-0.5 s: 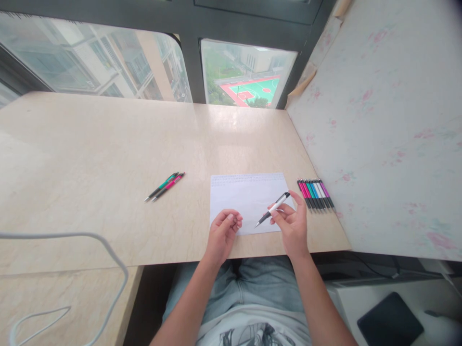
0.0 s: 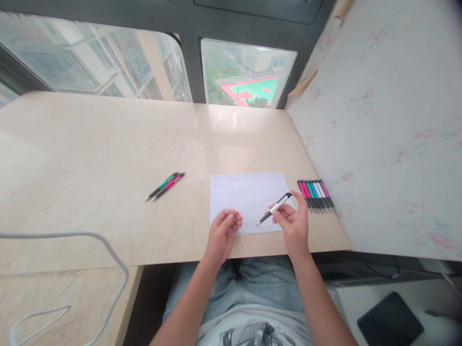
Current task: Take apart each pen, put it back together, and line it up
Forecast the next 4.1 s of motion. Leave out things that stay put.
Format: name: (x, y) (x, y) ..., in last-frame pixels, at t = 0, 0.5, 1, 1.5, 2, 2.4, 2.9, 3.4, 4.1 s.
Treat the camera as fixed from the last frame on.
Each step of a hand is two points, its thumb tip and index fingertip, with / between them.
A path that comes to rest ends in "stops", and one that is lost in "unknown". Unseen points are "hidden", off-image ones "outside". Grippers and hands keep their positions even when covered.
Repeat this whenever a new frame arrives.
white pen with black grip: (274, 210) (274, 207) (264, 192) (245, 185) (244, 186) (244, 186) (251, 182) (254, 193) (264, 205)
left hand: (234, 216)/(237, 215) (235, 216)/(236, 215) (230, 216)/(229, 209) (230, 217)/(231, 212) (229, 216)/(229, 214) stops
right hand: (274, 212)/(290, 194) (274, 210)/(290, 191) (257, 183)/(255, 186) (230, 179)/(233, 187) (230, 182)/(232, 188) (232, 182)/(234, 188) (239, 175)/(239, 184) (250, 186)/(258, 177) (263, 199)/(269, 186)

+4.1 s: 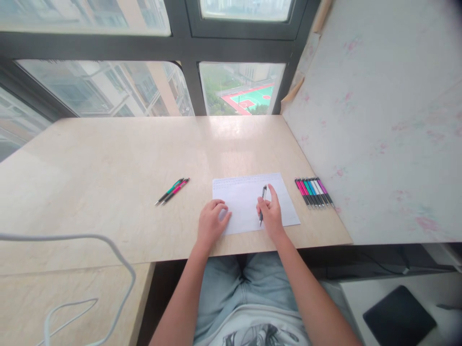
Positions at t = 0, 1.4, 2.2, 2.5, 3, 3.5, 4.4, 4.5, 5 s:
white pen with black grip: (263, 204) (262, 201) (297, 187) (292, 188) (296, 186) (295, 187) (296, 187) (297, 192) (297, 192)
left hand: (228, 213)/(228, 212) (227, 210)/(228, 210) (226, 210)/(227, 209) (226, 211)/(227, 210) (226, 211)/(227, 210) (226, 211)/(228, 211) (226, 211)/(228, 211) (226, 211)/(228, 211) (190, 201)/(190, 196)
right hand: (260, 198)/(267, 187) (263, 201)/(259, 193) (298, 190)/(298, 193) (297, 193)/(297, 195) (299, 192)/(300, 195) (299, 192)/(301, 195) (301, 193)/(302, 194) (300, 193)/(301, 194) (254, 212)/(251, 215)

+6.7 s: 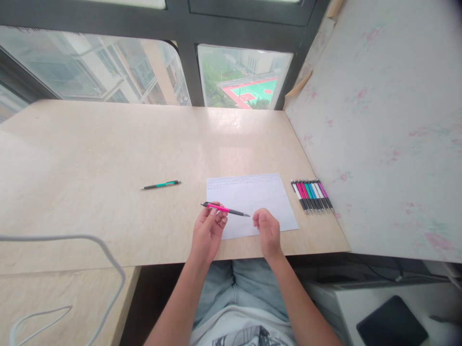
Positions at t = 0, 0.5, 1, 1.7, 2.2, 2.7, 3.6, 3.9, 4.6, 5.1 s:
pink pen with black grip: (225, 210) (229, 216) (229, 232) (231, 225) (224, 218) (223, 216) (222, 214) (222, 214) (221, 223) (225, 223)
left hand: (218, 210)/(218, 204) (224, 217)/(232, 220) (239, 233)/(243, 236) (232, 217)/(234, 237) (229, 214)/(234, 230) (229, 212)/(234, 229) (227, 209)/(232, 225) (227, 210)/(233, 226) (228, 218)/(233, 234) (228, 217)/(232, 237)
right hand: (262, 214)/(254, 223) (254, 215)/(252, 233) (251, 213)/(257, 239) (246, 222)/(255, 238) (248, 218)/(246, 225) (247, 213)/(247, 227) (243, 210)/(250, 225) (244, 205)/(254, 223) (248, 211)/(252, 235) (244, 221)/(254, 234)

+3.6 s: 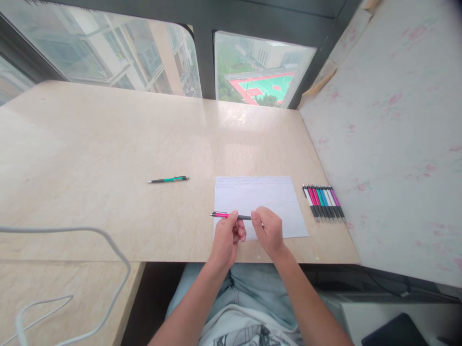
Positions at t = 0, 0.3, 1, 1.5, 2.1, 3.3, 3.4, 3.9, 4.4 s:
pink pen with black grip: (234, 216) (234, 217) (232, 226) (237, 226) (232, 228) (234, 235) (232, 231) (232, 211) (234, 212)
left hand: (237, 210)/(242, 228) (238, 212)/(243, 229) (239, 221)/(243, 238) (240, 220)/(243, 241) (243, 227)/(247, 225) (244, 240)/(251, 243) (242, 237)/(249, 241) (243, 210)/(247, 213) (239, 211)/(250, 209)
right hand: (255, 213)/(261, 229) (257, 209)/(265, 227) (261, 215)/(263, 240) (257, 226)/(266, 240) (256, 216)/(264, 242) (255, 247)/(255, 259) (253, 244)/(255, 254) (255, 214)/(259, 222) (255, 218)/(255, 224)

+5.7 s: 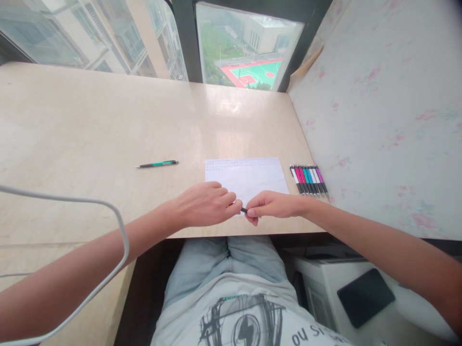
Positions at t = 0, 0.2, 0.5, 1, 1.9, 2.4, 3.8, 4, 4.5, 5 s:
pink pen with black grip: (235, 208) (236, 205) (237, 193) (232, 188) (236, 190) (232, 191) (232, 195) (234, 190) (235, 196) (237, 195)
left hand: (238, 206)/(229, 215) (241, 207)/(229, 212) (246, 198)/(230, 202) (244, 180)/(235, 198) (240, 188)/(237, 196) (238, 195)/(241, 192) (238, 195)/(240, 203) (240, 191)/(238, 195) (237, 200)/(231, 201) (244, 195)/(244, 203)
right hand: (247, 217)/(254, 227) (250, 210)/(254, 221) (249, 196)/(255, 203) (250, 182)/(255, 194) (248, 182)/(257, 197) (251, 184)/(252, 191) (250, 195)/(252, 202) (249, 181)/(259, 198) (244, 187)/(255, 202) (252, 184)/(269, 201)

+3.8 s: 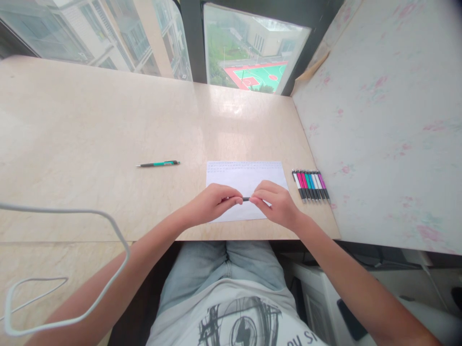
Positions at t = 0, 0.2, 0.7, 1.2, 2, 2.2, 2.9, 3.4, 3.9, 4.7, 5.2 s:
pink pen with black grip: (234, 199) (236, 194) (236, 200) (240, 200) (241, 216) (240, 213) (233, 193) (229, 197) (234, 196) (227, 193) (225, 193)
left hand: (240, 200)/(241, 207) (242, 196)/(240, 199) (238, 204)/(232, 205) (247, 200)/(246, 208) (240, 219)/(235, 220) (238, 215)/(232, 216) (243, 190)/(236, 203) (231, 198)/(230, 200) (231, 195)/(236, 195) (230, 193)/(230, 190) (229, 193)/(229, 190)
right hand: (252, 200)/(255, 207) (252, 186)/(261, 203) (246, 191)/(257, 207) (256, 189)/(271, 207) (254, 224)/(258, 233) (253, 216)/(254, 227) (251, 188)/(256, 197) (249, 197)/(251, 207) (251, 198)/(252, 195) (245, 200)/(245, 196) (242, 200)/(246, 190)

